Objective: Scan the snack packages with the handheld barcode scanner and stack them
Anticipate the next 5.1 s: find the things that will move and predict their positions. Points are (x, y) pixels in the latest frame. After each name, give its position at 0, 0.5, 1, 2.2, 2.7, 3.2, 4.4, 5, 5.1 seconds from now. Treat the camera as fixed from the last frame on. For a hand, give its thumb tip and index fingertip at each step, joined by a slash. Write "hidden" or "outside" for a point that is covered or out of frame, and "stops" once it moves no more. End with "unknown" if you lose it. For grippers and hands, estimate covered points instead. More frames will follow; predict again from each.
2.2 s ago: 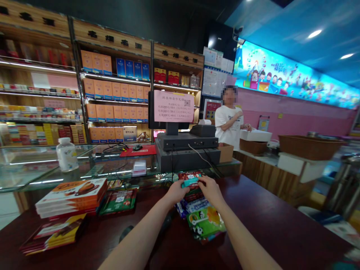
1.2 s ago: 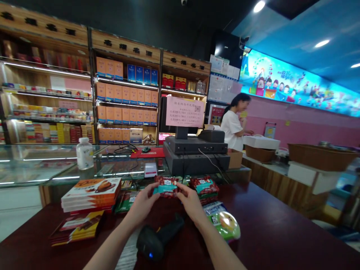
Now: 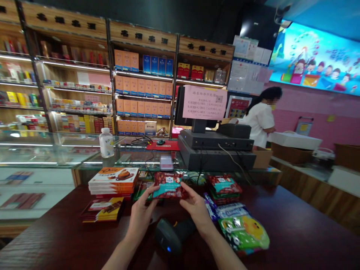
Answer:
red and teal snack package: (168, 185) (168, 190) (169, 190) (165, 195) (163, 196) (156, 192) (149, 190) stops
black handheld barcode scanner: (175, 235) (175, 235) (175, 235) (175, 235) (175, 235) (175, 235) (173, 215) (176, 206) (176, 205)
left hand: (157, 198)/(158, 189) (157, 197)/(158, 190) (158, 193)/(155, 189) (154, 203)/(158, 179) (152, 206)/(158, 181) (146, 203)/(151, 179) (141, 201)/(145, 178) stops
right hand: (180, 200)/(180, 182) (184, 196)/(182, 191) (183, 192)/(183, 192) (179, 191)/(180, 193) (179, 192)/(176, 187) (186, 202)/(181, 195) (182, 228)/(174, 206) (183, 219)/(179, 190) (183, 219)/(179, 190)

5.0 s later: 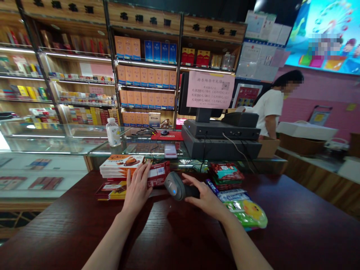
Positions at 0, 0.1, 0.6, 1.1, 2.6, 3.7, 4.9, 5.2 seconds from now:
red and teal snack package: (155, 174) (155, 174) (155, 175) (156, 174) (173, 175) (169, 177) (159, 176) (156, 177)
black handheld barcode scanner: (180, 188) (179, 188) (179, 189) (177, 209) stops
left hand: (147, 184)/(151, 164) (147, 184)/(151, 164) (147, 184)/(151, 164) (148, 183)/(150, 164) (162, 183)/(157, 166) (156, 178)/(158, 176) (146, 186)/(151, 175) (143, 186)/(150, 177)
right hand: (187, 200)/(183, 175) (186, 200)/(182, 175) (186, 200)/(182, 175) (187, 220)/(175, 192) (183, 178)/(183, 176) (187, 181)/(183, 177) (170, 184)/(168, 172) (167, 185)/(164, 175)

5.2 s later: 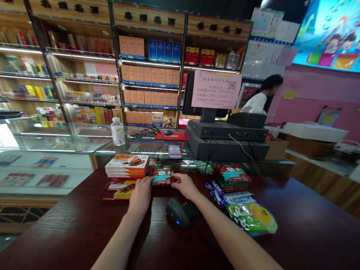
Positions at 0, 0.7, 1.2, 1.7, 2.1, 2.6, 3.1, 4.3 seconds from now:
red and teal snack package: (233, 174) (233, 174) (233, 174) (233, 174) (233, 174) (233, 174) (232, 174) (218, 169)
left hand: (148, 186)/(155, 178) (148, 186)/(154, 174) (148, 186)/(154, 175) (150, 185)/(156, 172) (161, 181)/(168, 172) (188, 176)/(194, 170) (218, 177)/(218, 167) unknown
right hand: (173, 186)/(169, 176) (173, 182)/(168, 174) (173, 183)/(168, 174) (178, 181)/(172, 173) (194, 182)/(188, 173) (220, 177)/(214, 170) (243, 177)/(237, 170) (232, 181)/(227, 167)

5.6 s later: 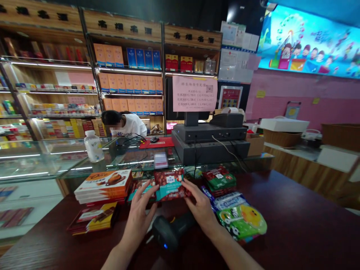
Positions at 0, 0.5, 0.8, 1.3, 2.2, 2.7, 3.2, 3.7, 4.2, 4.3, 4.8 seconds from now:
red and teal snack package: (170, 184) (169, 191) (168, 192) (166, 191) (164, 194) (163, 195) (163, 196) (158, 193) (150, 190) (150, 190) (148, 188)
left hand: (154, 201)/(157, 187) (151, 202)/(156, 193) (152, 197)/(150, 191) (153, 190)/(148, 181) (154, 201)/(153, 177) (152, 203)/(155, 178) (152, 204)/(156, 181) (149, 203)/(152, 181) (143, 201)/(143, 179) (142, 201)/(142, 179) (141, 200)/(140, 178)
right hand: (189, 197)/(180, 182) (190, 196)/(181, 189) (184, 195)/(181, 191) (178, 190)/(178, 189) (176, 190)/(176, 188) (175, 192)/(175, 188) (173, 194)/(174, 190) (176, 191)/(175, 180) (186, 213)/(177, 206) (190, 217)/(177, 210) (187, 237)/(170, 219)

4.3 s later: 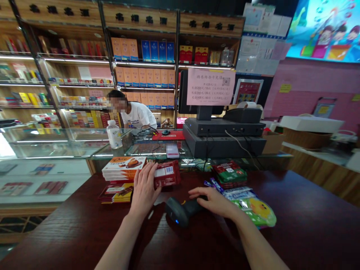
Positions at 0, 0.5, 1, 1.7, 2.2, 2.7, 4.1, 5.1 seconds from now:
red and teal snack package: (164, 175) (162, 172) (162, 173) (160, 173) (160, 173) (161, 174) (177, 176) (176, 178)
black handheld barcode scanner: (181, 211) (182, 210) (183, 203) (189, 185) (187, 187) (181, 212) (180, 215) (180, 215)
left hand: (156, 183)/(158, 164) (156, 183)/(156, 163) (156, 182)/(155, 162) (155, 183)/(154, 163) (155, 182)/(154, 163) (155, 182)/(154, 163) (167, 185)/(162, 163) (160, 180)/(160, 180)
right hand: (200, 202)/(187, 194) (196, 218)/(181, 201) (194, 210)/(184, 193) (196, 197)/(192, 175) (195, 199)/(191, 176) (192, 220)/(178, 193) (188, 179)/(191, 178) (194, 179)/(190, 177)

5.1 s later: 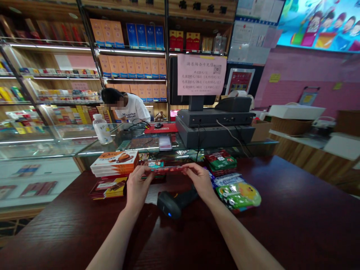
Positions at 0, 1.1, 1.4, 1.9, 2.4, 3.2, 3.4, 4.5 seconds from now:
red and teal snack package: (168, 170) (171, 161) (171, 161) (164, 167) (152, 165) (151, 165) (151, 165) (155, 162)
left hand: (152, 172)/(152, 173) (158, 175)/(158, 160) (156, 174)/(157, 161) (152, 176)/(155, 167) (140, 175)/(145, 169) (143, 175)/(148, 172) (143, 175)/(148, 172) (162, 170)/(165, 167)
right hand: (185, 169)/(182, 168) (182, 177)/(183, 158) (184, 175)/(183, 159) (176, 176)/(176, 164) (164, 173)/(161, 165) (162, 173)/(161, 167) (162, 174)/(161, 167) (205, 164)/(201, 158)

